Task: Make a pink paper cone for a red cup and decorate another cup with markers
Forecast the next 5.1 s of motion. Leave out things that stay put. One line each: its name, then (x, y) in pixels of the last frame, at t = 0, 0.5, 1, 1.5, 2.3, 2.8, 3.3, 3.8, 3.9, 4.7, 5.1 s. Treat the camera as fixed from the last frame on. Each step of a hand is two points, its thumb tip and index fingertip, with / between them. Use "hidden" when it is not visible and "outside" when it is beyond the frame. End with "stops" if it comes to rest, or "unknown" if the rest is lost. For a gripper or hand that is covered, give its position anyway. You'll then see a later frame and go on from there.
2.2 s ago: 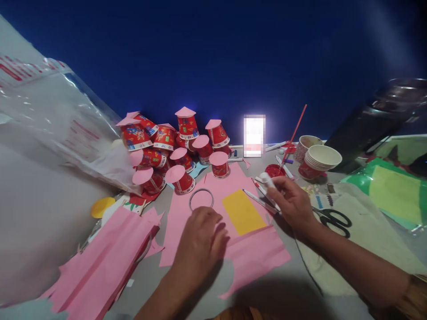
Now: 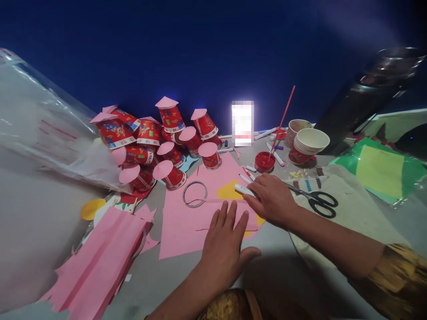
cut piece of pink paper: (230, 215) (231, 217) (238, 234) (237, 229) (248, 253) (232, 242) (232, 228) (209, 227) (204, 221) (239, 225) (239, 225)
left hand: (256, 250)/(245, 214) (255, 245)/(254, 238) (225, 222)/(223, 216) (218, 219)/(210, 231) (240, 236)/(237, 239) (236, 229)/(232, 234) (231, 215)/(227, 220) (201, 203)/(192, 227) (192, 201)/(183, 224) (232, 197)/(219, 218) (229, 198)/(219, 216)
right hand: (243, 194)/(250, 193) (247, 193)/(251, 191) (245, 191)/(248, 189) (241, 198)/(244, 199) (241, 196)/(252, 206) (250, 184)/(260, 194) (245, 219)/(246, 217) (247, 241)/(254, 246) (255, 266)/(252, 252) (236, 195)/(249, 210) (239, 194)/(247, 211)

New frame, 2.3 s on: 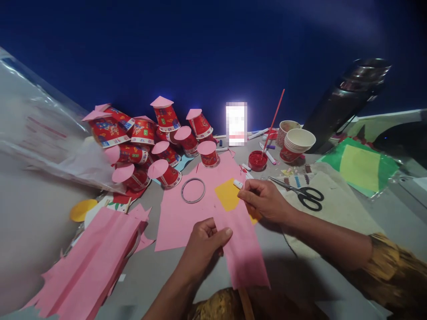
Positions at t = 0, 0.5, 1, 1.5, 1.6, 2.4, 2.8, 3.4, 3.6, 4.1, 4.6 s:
cut piece of pink paper: (242, 244) (226, 235) (227, 222) (204, 221) (200, 216) (233, 219) (233, 219) (222, 214) (222, 206) (227, 202) (222, 220)
left hand: (234, 229)/(232, 233) (230, 223)/(227, 229) (226, 210)/(222, 215) (197, 200)/(188, 223) (188, 197)/(179, 220) (226, 193)/(214, 213) (224, 194)/(215, 212) (212, 196)/(204, 212) (179, 201)/(180, 208) (213, 211)/(225, 197) (235, 201)/(243, 184)
right hand: (235, 192)/(245, 201) (244, 180)/(253, 190) (238, 213)/(240, 212) (241, 234)/(247, 238) (248, 256)/(245, 245) (230, 191)/(243, 206) (233, 189)/(241, 206) (228, 204)/(240, 219) (230, 204)/(242, 216) (265, 163)/(271, 170) (305, 149)/(301, 151)

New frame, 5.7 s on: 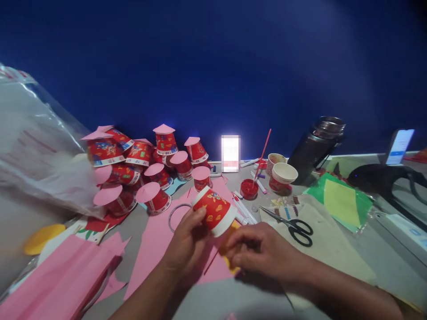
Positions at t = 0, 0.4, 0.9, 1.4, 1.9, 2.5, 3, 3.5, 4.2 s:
red paper cup: (214, 212) (204, 218) (204, 219) (209, 223) (207, 222) (210, 219) (208, 223) (211, 225) (207, 218)
white marker with blue tip: (243, 212) (243, 212) (243, 212) (244, 214) (252, 202) (243, 202) (245, 209) (242, 210) (236, 231)
left hand: (209, 206)/(213, 203) (196, 210)/(208, 205) (196, 210)/(214, 211) (204, 214)/(216, 214) (202, 212)/(215, 214) (206, 205)/(220, 202) (201, 210)/(218, 206) (201, 210)/(218, 209) (203, 203)/(217, 202)
right hand: (231, 253)/(230, 251) (250, 212)/(253, 221) (249, 223)/(255, 223) (254, 226)/(258, 230) (262, 200)/(265, 202) (245, 190)/(246, 194) (243, 201)/(243, 207) (242, 204)/(243, 213) (229, 230)/(235, 230)

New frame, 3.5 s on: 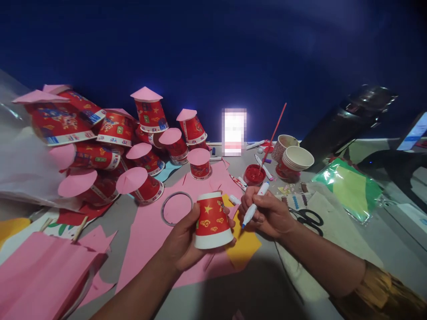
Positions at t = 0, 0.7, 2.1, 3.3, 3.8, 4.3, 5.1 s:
red paper cup: (213, 220) (206, 211) (211, 214) stops
white marker with blue tip: (254, 205) (246, 230) (253, 226) (253, 222) (252, 231) (252, 222) (250, 224)
left hand: (200, 203)/(219, 200) (202, 194)/(218, 191) (208, 201)/(216, 200) stops
right hand: (253, 196)/(252, 206) (235, 226)/(241, 224) (241, 220)/(238, 221) (238, 219)/(235, 219) (237, 227)/(234, 230) (239, 220)/(235, 219) (239, 221)/(234, 222)

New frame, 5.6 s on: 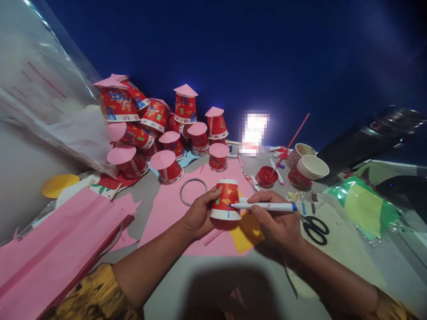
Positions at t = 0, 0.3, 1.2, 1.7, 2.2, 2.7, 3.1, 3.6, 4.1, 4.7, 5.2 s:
white marker with blue tip: (265, 206) (269, 206) (268, 206) (270, 204) stops
right hand: (250, 206)/(247, 206) (253, 204)/(250, 204) (252, 203)/(250, 203) (255, 201)/(252, 202) (257, 199)/(253, 200) (257, 200)/(255, 200) (259, 198)/(256, 199) (259, 200)/(256, 202) (260, 201)/(257, 208) (261, 197)/(257, 204) (261, 198)/(258, 206)

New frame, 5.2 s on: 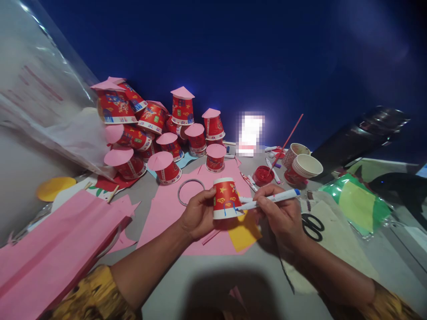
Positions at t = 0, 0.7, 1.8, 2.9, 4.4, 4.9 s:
white marker with blue tip: (268, 200) (270, 197) (269, 197) (266, 191) stops
right hand: (257, 196)/(255, 204) (256, 193)/(254, 199) (255, 193)/(254, 199) (272, 185)/(261, 192) (255, 191)/(256, 196) (253, 192)/(255, 197)

